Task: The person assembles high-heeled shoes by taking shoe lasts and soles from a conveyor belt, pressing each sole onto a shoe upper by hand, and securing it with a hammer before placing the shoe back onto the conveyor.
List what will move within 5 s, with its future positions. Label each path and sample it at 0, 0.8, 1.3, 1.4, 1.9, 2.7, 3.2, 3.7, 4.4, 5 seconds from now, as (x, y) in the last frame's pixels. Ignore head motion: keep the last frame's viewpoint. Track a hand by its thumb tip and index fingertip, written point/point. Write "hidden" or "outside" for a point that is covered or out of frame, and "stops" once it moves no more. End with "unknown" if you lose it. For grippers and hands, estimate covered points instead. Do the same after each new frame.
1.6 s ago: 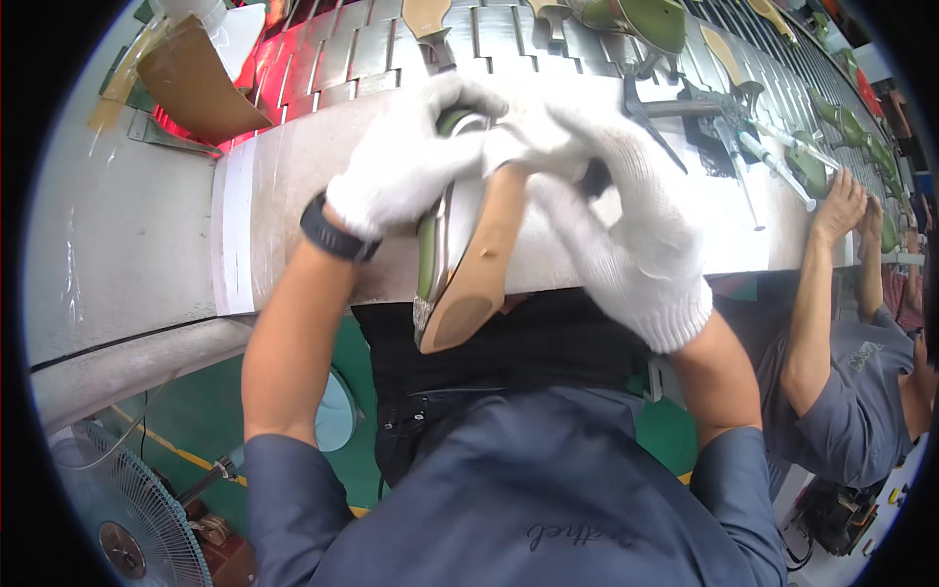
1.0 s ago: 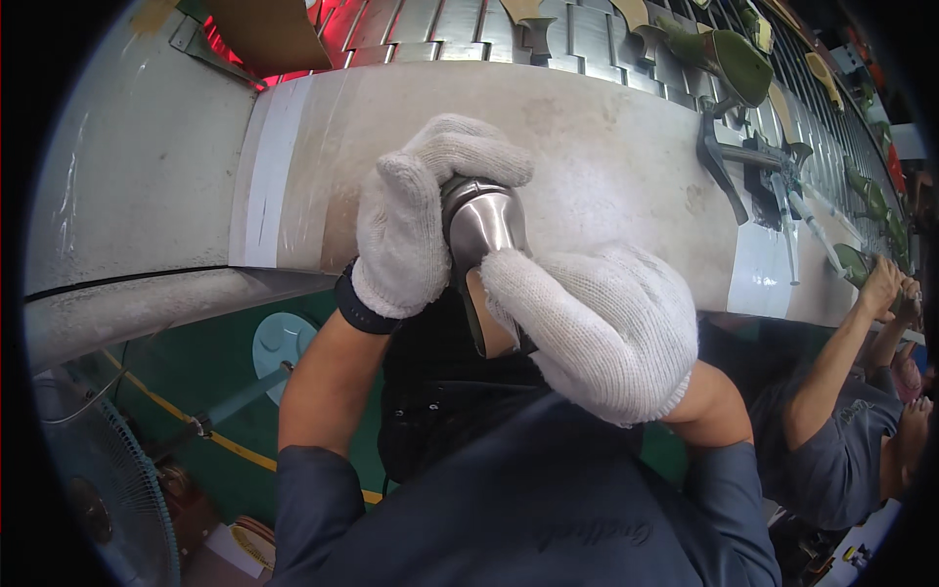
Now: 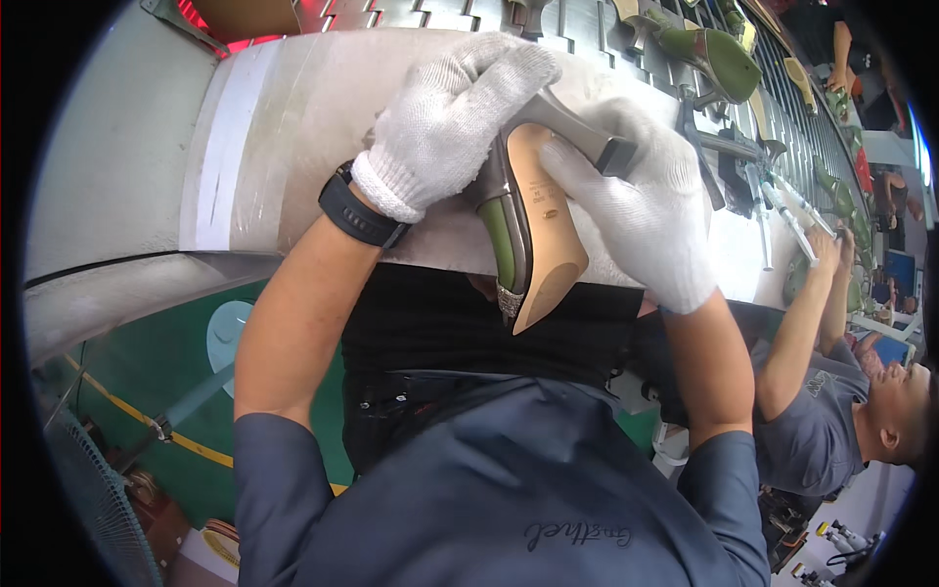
green-lasted shoe with silver high heel: (531, 213) (546, 223) (531, 215) (525, 208) (506, 205) (512, 193) (542, 182) (571, 190) (573, 186) (556, 186)
cobbler's hammer: (701, 142) (701, 142) (701, 142) (701, 142) (701, 142) (701, 142) (701, 142) (690, 138) (686, 98) (683, 216)
left hand: (535, 64)/(556, 72) (550, 67)/(569, 85) (540, 77)/(539, 62) (510, 105)/(494, 63) (490, 258)/(473, 215) (474, 233)/(480, 192) (501, 222)/(491, 163) (578, 179)/(592, 107) (575, 172)/(604, 112) (586, 165)/(577, 134)
right hand: (540, 146)/(558, 111) (509, 161)/(530, 118) (501, 134)/(517, 82) (512, 160)/(525, 101) (541, 229)/(550, 153) (531, 236)/(541, 157) (717, 175)/(710, 130) (723, 148)/(678, 110) (648, 76)/(652, 59) (653, 203)/(633, 165)

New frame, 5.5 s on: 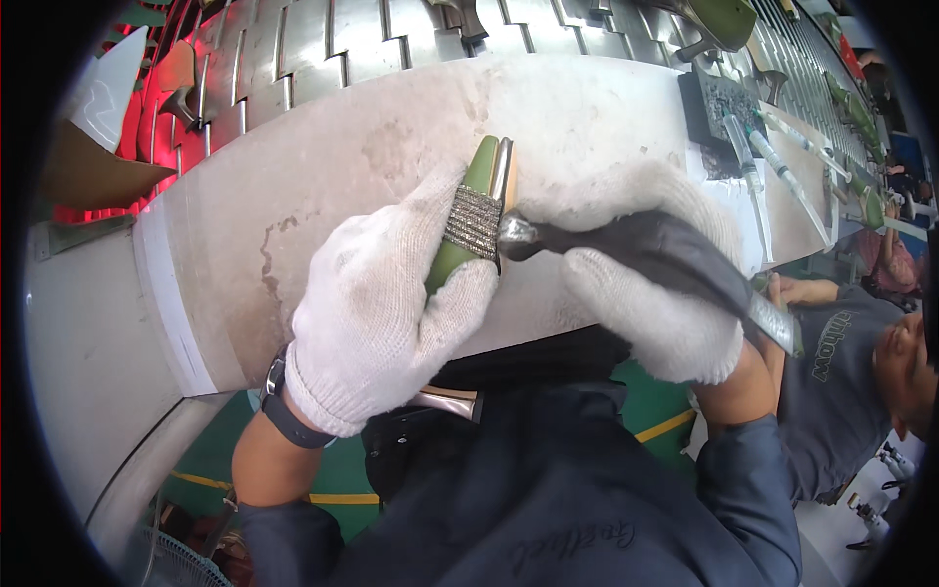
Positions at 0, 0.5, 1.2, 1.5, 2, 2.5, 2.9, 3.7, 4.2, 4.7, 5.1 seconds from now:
green-lasted shoe with silver high heel: (462, 257) (474, 266) (470, 270) (449, 273) (450, 275) (458, 271) (453, 269) (461, 249) (433, 373) (389, 417) (344, 300)
cobbler's hammer: (653, 252) (641, 161) (579, 391) (526, 429) (498, 427) (516, 432) (494, 452) (609, 116) (692, 312) (716, 519) (558, 373)
left hand: (454, 261)/(455, 166) (450, 255)/(453, 168) (438, 246)/(445, 179) (411, 264)/(426, 199) (405, 253)/(419, 205) (409, 253)/(422, 213) (409, 248)/(419, 205) (478, 261)/(427, 155) (493, 360)/(488, 230) (514, 410)/(527, 381) (425, 322)/(364, 319)
right hand: (573, 265)/(537, 216) (562, 183)/(541, 137) (542, 331)/(511, 316) (507, 363)/(476, 350) (440, 416)/(433, 390) (460, 392)/(445, 379) (437, 398)/(413, 389) (551, 115)/(531, 111) (590, 320)/(569, 265) (594, 559)/(622, 499) (503, 383)/(494, 346)

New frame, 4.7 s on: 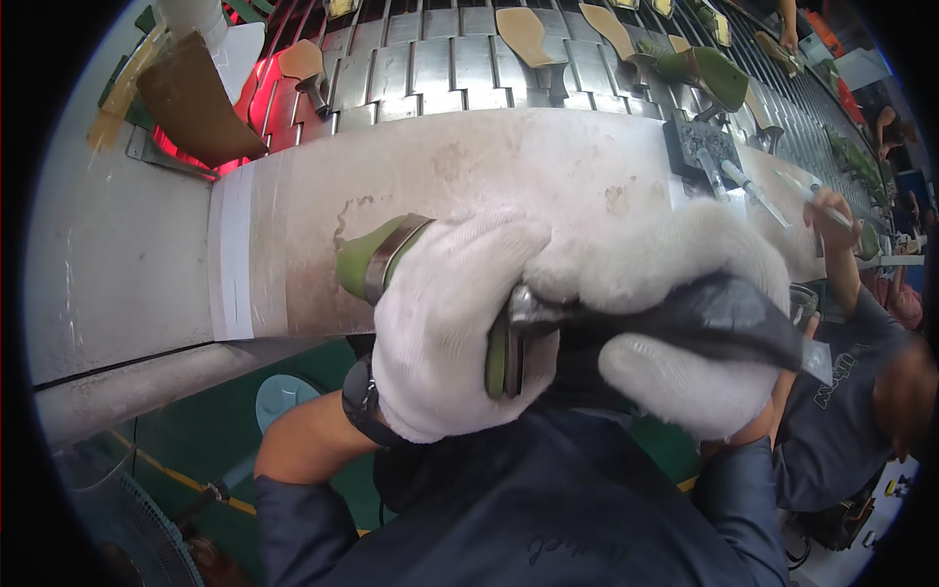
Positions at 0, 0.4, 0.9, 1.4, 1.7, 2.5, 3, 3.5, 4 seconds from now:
green-lasted shoe with silver high heel: (440, 286) (407, 246) (405, 246) (395, 243) (398, 245) (411, 264) stops
cobbler's hammer: (690, 316) (572, 332) (584, 297) (578, 374) (573, 391) (566, 280) (540, 230) (520, 170) (501, 172)
left hand: (531, 319)/(542, 232) (462, 289)/(427, 247) (494, 309)/(436, 252) (448, 300)/(440, 268) (461, 300)/(436, 262) (471, 332)/(451, 307) (480, 329)/(435, 308) (459, 319)/(444, 302) (413, 321)/(365, 185)
right hand: (597, 368)/(607, 284) (520, 336)/(516, 302) (515, 317)/(493, 265) (499, 358)/(483, 335) (515, 406)/(501, 373) (515, 303)/(501, 279) (511, 284)/(490, 243) (425, 211)/(413, 196) (462, 107)/(446, 135)

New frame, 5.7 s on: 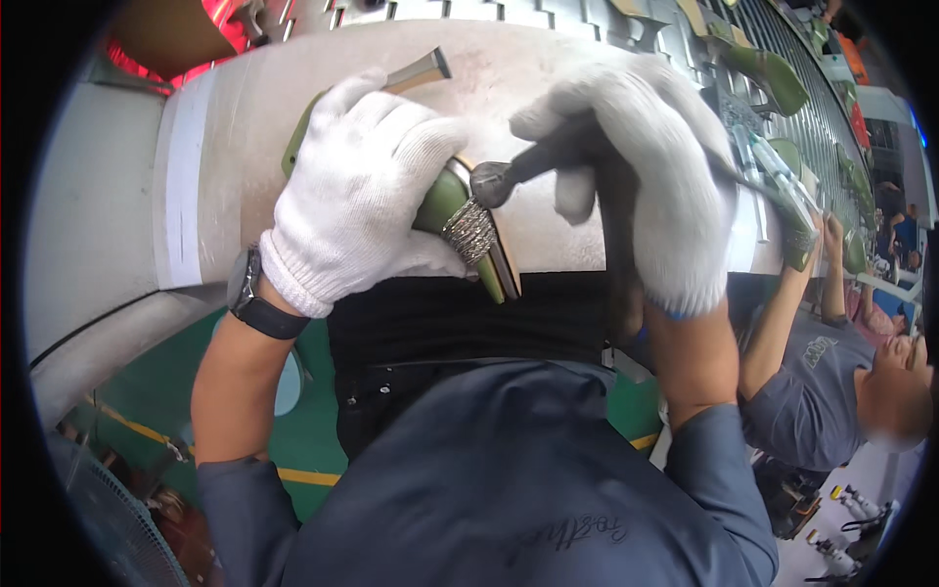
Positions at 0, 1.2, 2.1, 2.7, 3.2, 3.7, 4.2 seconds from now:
green-lasted shoe with silver high heel: (440, 198) (500, 219) (495, 222) (495, 224) (500, 220) (519, 222) (372, 146)
cobbler's hammer: (594, 154) (617, 132) stops
glue syringe with green tip: (778, 173) (779, 250) (614, 342) (626, 321) (638, 333) (834, 215) (800, 176)
left hand: (431, 245)/(468, 138) (481, 270)/(524, 158) (482, 276)/(523, 166) (480, 273)/(520, 165) (484, 269)/(527, 164) (497, 261)/(540, 166) (341, 97)/(412, 97)
right hand: (606, 94)/(558, 107) (767, 324)/(783, 275) (634, 532)/(611, 365) (752, 554)/(647, 326) (778, 512)/(650, 342) (876, 236)/(831, 196) (737, 325)/(804, 279)

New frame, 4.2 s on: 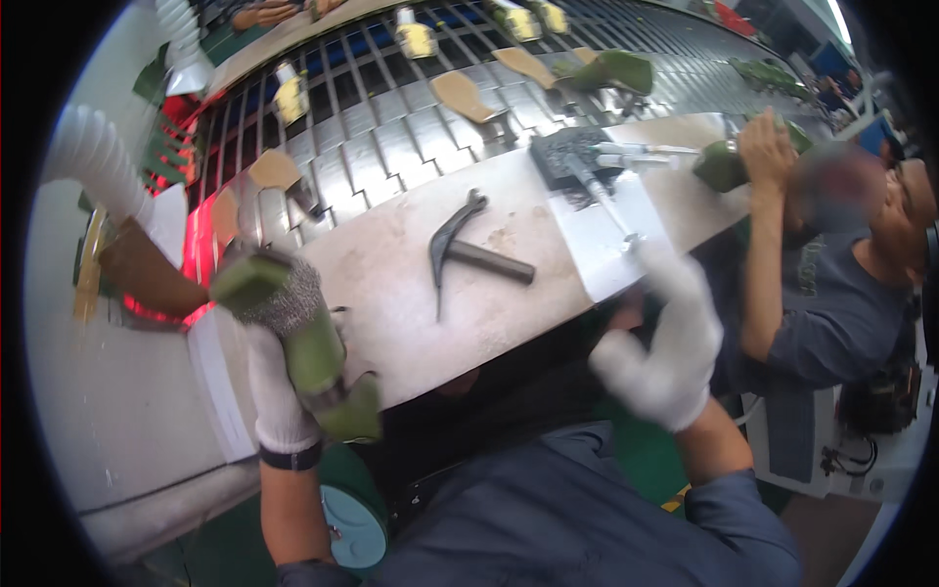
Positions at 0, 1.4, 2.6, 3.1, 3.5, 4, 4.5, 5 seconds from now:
green-lasted shoe with silver high heel: (301, 345) (256, 206) (273, 186) stops
green shoe last with sparkly strap upper: (550, 16) (550, 16) (550, 16) (550, 16) (550, 16) (548, 7) (340, 242) (287, 319)
tan shoe sole: hidden (597, 60) (597, 60) (618, 76) (598, 42) (574, 5) (430, 216) (419, 300)
left hand: (272, 327)/(313, 307) (289, 245)/(246, 234) (341, 259)/(324, 236) (341, 299)/(326, 263) (341, 308)/(327, 278) (344, 308)/(328, 278) (282, 212)/(309, 241) (279, 267)/(280, 262)
right hand: (602, 337)/(644, 249) (412, 336)/(415, 317) (554, 23)/(565, 22) (633, 93)/(643, 85) (626, 52)/(636, 59) (570, 25)/(592, 20) (342, 189)/(370, 209) (395, 277)/(387, 306)

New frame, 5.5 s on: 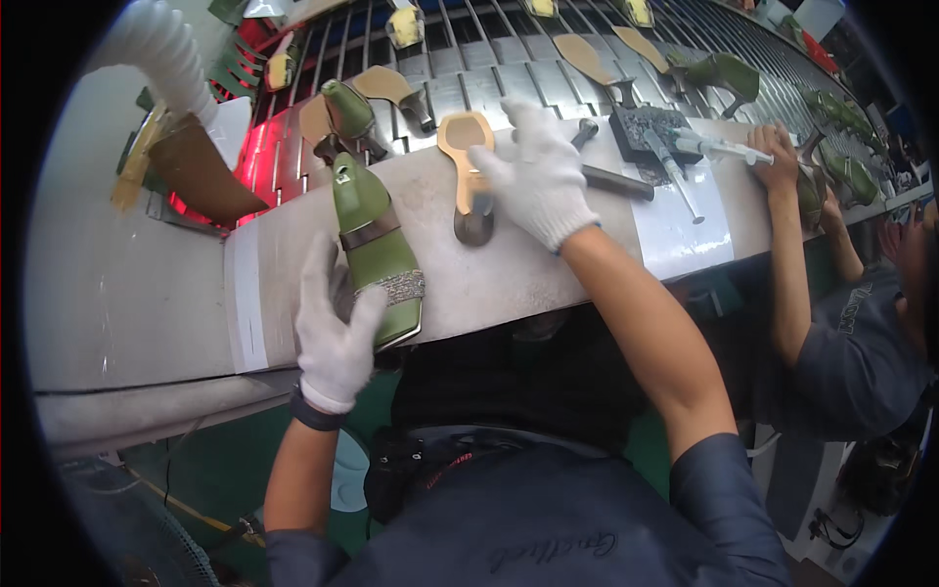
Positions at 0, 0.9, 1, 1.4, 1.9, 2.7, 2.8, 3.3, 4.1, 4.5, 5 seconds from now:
green shoe last with sparkly strap upper: (376, 252) (371, 250) (373, 249) (388, 254) (333, 253) (393, 273) (398, 253) (395, 260) (356, 295) (363, 266) (398, 263)
tan shoe sole: (469, 164) (420, 179) (422, 176) (433, 193) (450, 200) (520, 354) (444, 344) (404, 325) (403, 352) (383, 276) (401, 242)
left hand: (375, 287)/(324, 230) (403, 321)/(374, 268) (407, 319)/(376, 266) (417, 315)/(387, 270) (315, 243)/(300, 189) (324, 234)/(335, 174) (340, 254)/(351, 185) (346, 363)/(365, 214) (284, 295)/(343, 249) (237, 176)/(364, 161) (296, 175)/(361, 126)
right hand: (481, 137)/(511, 102) (423, 204)/(431, 200) (433, 198)/(440, 192) (467, 223)/(465, 193) (510, 263)/(508, 230) (493, 374)/(477, 351) (425, 374)/(416, 350) (406, 351)/(399, 337) (387, 372)/(404, 380) (389, 276)/(382, 277) (416, 220)/(410, 237)

